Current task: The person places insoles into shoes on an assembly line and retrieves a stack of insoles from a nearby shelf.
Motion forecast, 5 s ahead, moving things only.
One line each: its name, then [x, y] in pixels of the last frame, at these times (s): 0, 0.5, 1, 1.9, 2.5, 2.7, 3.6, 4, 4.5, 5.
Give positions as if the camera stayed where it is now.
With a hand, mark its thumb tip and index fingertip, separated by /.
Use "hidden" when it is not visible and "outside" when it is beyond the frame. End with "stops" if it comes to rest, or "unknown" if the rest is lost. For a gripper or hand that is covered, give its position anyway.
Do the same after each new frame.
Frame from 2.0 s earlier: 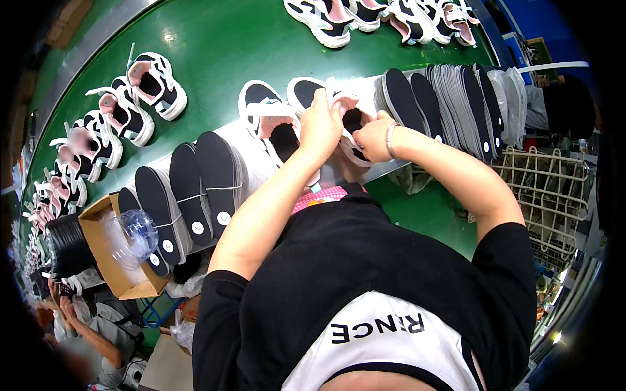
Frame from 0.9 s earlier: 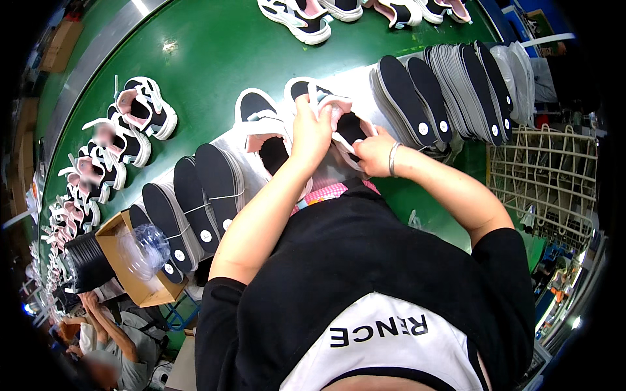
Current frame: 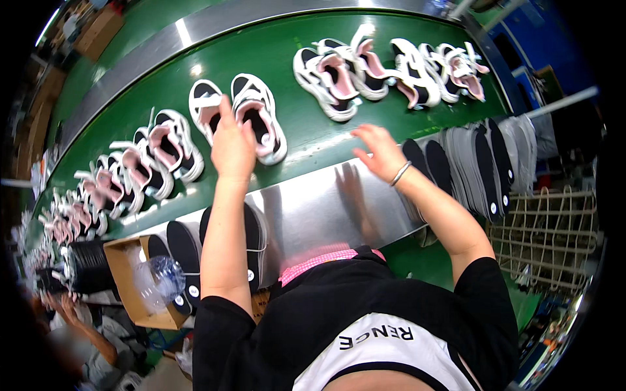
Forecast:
black and white sneaker: [208, 112] [217, 127] stops
black and white sneaker: [325, 83] [327, 79] [325, 132] [346, 185] [348, 192] [346, 189] [352, 191] [351, 189] [357, 191] [362, 193]
black and white sneaker: [359, 68] [351, 62] [362, 113] [404, 192] stops
black insole: [416, 161] [416, 161] [416, 161] [436, 161] [384, 215] [363, 191] [366, 190] [368, 186] [371, 199] [377, 207]
left hand: [248, 123]/[223, 97] [326, 217]/[318, 197] [336, 189]/[321, 177] [348, 160]/[341, 162] [353, 166]/[347, 172] [353, 175]/[347, 173] [354, 198]/[347, 173] [357, 199]/[350, 174] [359, 198]/[353, 175] [358, 180]/[359, 182]
right hand: [357, 153]/[355, 132] [361, 96]/[364, 85] [359, 156]/[364, 146] [429, 174]/[439, 169] [413, 238]/[413, 236] [367, 209]/[368, 206] [360, 210]/[365, 210] [366, 214]/[362, 207] [386, 231]/[387, 229] [379, 186]/[372, 176]

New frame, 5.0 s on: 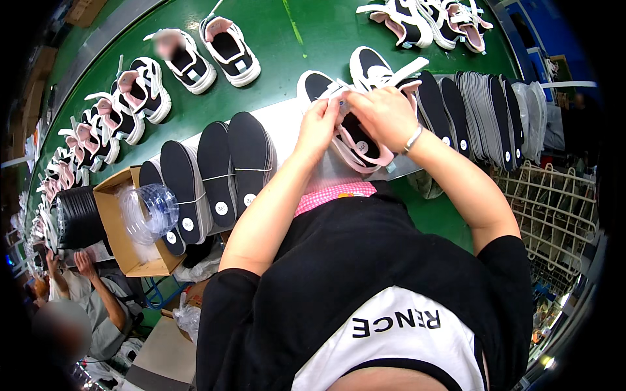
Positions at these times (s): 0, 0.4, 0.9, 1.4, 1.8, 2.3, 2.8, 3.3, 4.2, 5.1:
black and white sneaker: [344, 122] [337, 123] [330, 104] stops
black and white sneaker: [383, 83] [383, 83] [383, 83] [383, 83] [404, 99] [392, 106] [393, 106] [398, 109] [398, 107] [405, 109]
black insole: [358, 137] [349, 139] [339, 119] stops
black insole: [455, 113] [455, 113] [455, 113] [455, 113] [453, 105] [465, 135] [428, 139] [417, 127] [406, 114] [411, 120]
left hand: [337, 105]/[339, 109] [324, 85]/[337, 97] [359, 149]/[360, 139] [127, 201]/[104, 214] [406, 98]/[396, 55] [392, 82]/[375, 69] [397, 88]/[386, 79] [399, 93]/[388, 84] [404, 93]/[389, 86] [408, 89]/[396, 89]
right hand: [359, 110]/[350, 99] [352, 108]/[350, 107] [379, 147]/[375, 139] [401, 143]/[403, 129] [452, 123]/[465, 117] [465, 130]/[464, 140] [429, 138]/[429, 141] [435, 157]/[442, 141] [413, 132]/[409, 128] [427, 150]/[428, 146]

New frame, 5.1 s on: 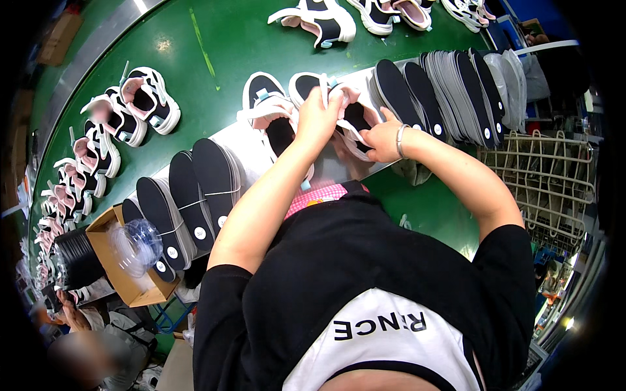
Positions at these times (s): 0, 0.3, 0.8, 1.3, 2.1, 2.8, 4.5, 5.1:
black and white sneaker: [272, 120] [272, 120] [272, 120] [272, 120] [272, 120] [272, 120] [171, 71] [182, 82]
black and white sneaker: [339, 115] [344, 117] [346, 117] [350, 118] [364, 110] [350, 110] [219, 61] [222, 56]
black and white sneaker: [321, 21] [321, 21] [321, 21] [321, 21] [321, 21] [321, 21] [310, 1] [328, 6]
black and white sneaker: [374, 15] [374, 15] [374, 15] [374, 15] [374, 15] [374, 15] [374, 15] outside
black insole: [356, 121] [358, 127] [360, 127] [365, 134] [376, 118] [364, 115] [217, 55] [223, 50]
left hand: [337, 93]/[326, 95] [327, 82]/[338, 95] [331, 83]/[338, 92] [339, 82]/[343, 92] [142, 189]/[143, 187] [350, 113]/[337, 86] [215, 61]/[188, 44] [307, 108]/[292, 92]
right hand: [375, 153]/[379, 147] [348, 99]/[344, 93] [352, 97]/[344, 89] [376, 101]/[375, 103] [394, 133]/[395, 132] [366, 132]/[365, 133] [333, 63]/[322, 51] [353, 49]/[352, 33]

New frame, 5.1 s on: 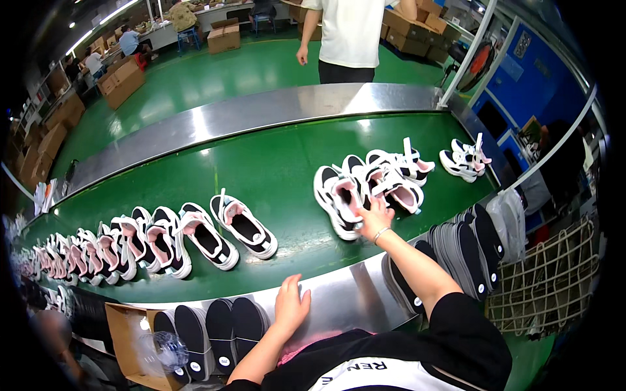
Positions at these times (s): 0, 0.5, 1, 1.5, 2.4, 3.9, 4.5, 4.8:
black and white sneaker: [337, 201] [327, 258] [339, 295] [340, 292] [343, 289] [349, 286] [359, 287] [358, 288]
black and white sneaker: [362, 186] [361, 246] [375, 292] stops
black insole: [401, 274] [401, 274] [409, 269] [411, 268] [355, 293] [362, 292] [369, 297] [367, 298]
left hand: [308, 292]/[298, 275] [334, 288]/[317, 274] [344, 297]/[334, 280] [342, 276]/[337, 274] [346, 294]/[339, 280] [353, 297]/[350, 283] [354, 269]/[358, 273] [352, 265]/[358, 273]
right hand: [358, 232]/[359, 216] [356, 281]/[352, 266] [406, 282]/[411, 270] [421, 290]/[423, 287] [368, 315]/[369, 311] [378, 322]/[374, 318] [371, 281]/[367, 274] [371, 280]/[369, 277]

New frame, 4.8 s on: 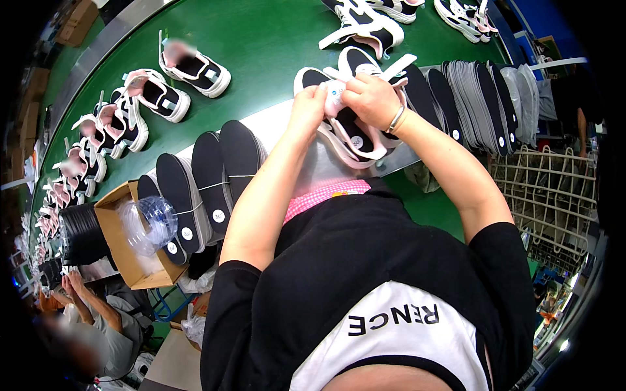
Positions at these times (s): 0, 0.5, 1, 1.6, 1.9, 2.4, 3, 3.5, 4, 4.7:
black and white sneaker: [340, 119] [316, 105] [316, 105] [316, 105] [316, 105] [316, 105] [316, 105] [316, 105] [316, 105] [310, 96]
black and white sneaker: [372, 74] [372, 74] [386, 102] [381, 106] [385, 107] [381, 106] [386, 106] [390, 105] [385, 107] [362, 98]
black insole: [352, 132] [328, 123] [328, 123] [328, 123] [328, 123] [328, 123] [328, 123] [328, 123] [328, 123] [318, 109]
black insole: [444, 104] [443, 99] [449, 104] [411, 123] [397, 110] [393, 111] [397, 110] [401, 116] [398, 119] [369, 114]
left hand: [324, 82]/[335, 94] [383, 110]/[371, 81] [385, 82]/[368, 74] [386, 94]/[373, 89] [385, 94]/[372, 90] [384, 95]/[372, 91] [387, 94]/[374, 90] [383, 100]/[374, 95] [386, 98]/[375, 93] [355, 111]/[336, 74]
right hand: [351, 102]/[348, 97] [446, 98]/[454, 95] [454, 106]/[453, 115] [430, 150]/[432, 138] [403, 130]/[403, 129] [400, 133]/[397, 130] [408, 134]/[405, 132] [415, 125]/[410, 120] [412, 147]/[409, 144] [372, 143]/[371, 137]

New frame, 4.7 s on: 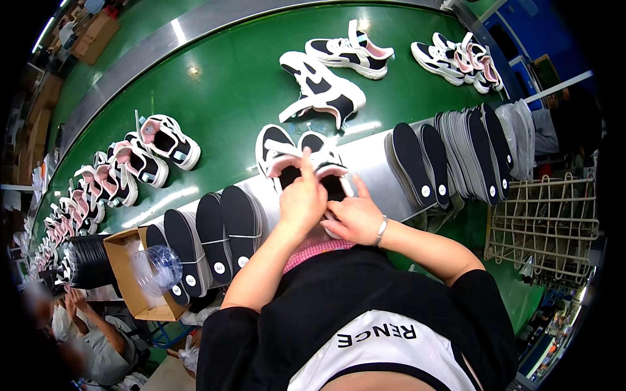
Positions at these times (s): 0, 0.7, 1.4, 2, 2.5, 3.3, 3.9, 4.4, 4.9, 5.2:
black and white sneaker: [281, 164] [200, 118] [200, 118] [200, 118] [200, 118] hidden hidden hidden hidden hidden
black and white sneaker: [327, 171] [238, 110] [238, 110] [238, 110] [238, 110] hidden hidden hidden hidden hidden
black and white sneaker: [325, 90] [327, 75] [320, 153] [326, 187] [326, 187] hidden hidden hidden hidden hidden
black and white sneaker: [349, 55] [349, 55] [344, 122] [369, 173] [369, 173] hidden hidden hidden hidden hidden
black insole: [289, 178] [201, 118] [201, 118] hidden hidden hidden hidden hidden hidden hidden
black insole: [333, 188] [239, 112] [239, 112] hidden hidden hidden hidden hidden hidden hidden
left hand: [318, 187]/[297, 150] [294, 165]/[278, 147] [321, 197]/[314, 189] [389, 323]/[387, 320] [431, 333]/[429, 331] [390, 381]/[394, 375] [298, 339]/[297, 340] [290, 346]/[293, 343] stops
right hand: [331, 221]/[333, 213] [340, 90]/[344, 90] [352, 149]/[365, 145] [416, 217]/[414, 218] [408, 259]/[408, 258] [325, 343]/[330, 341] [297, 325]/[296, 323] [285, 333]/[280, 329] [288, 332]/[286, 326] [289, 332]/[286, 328]

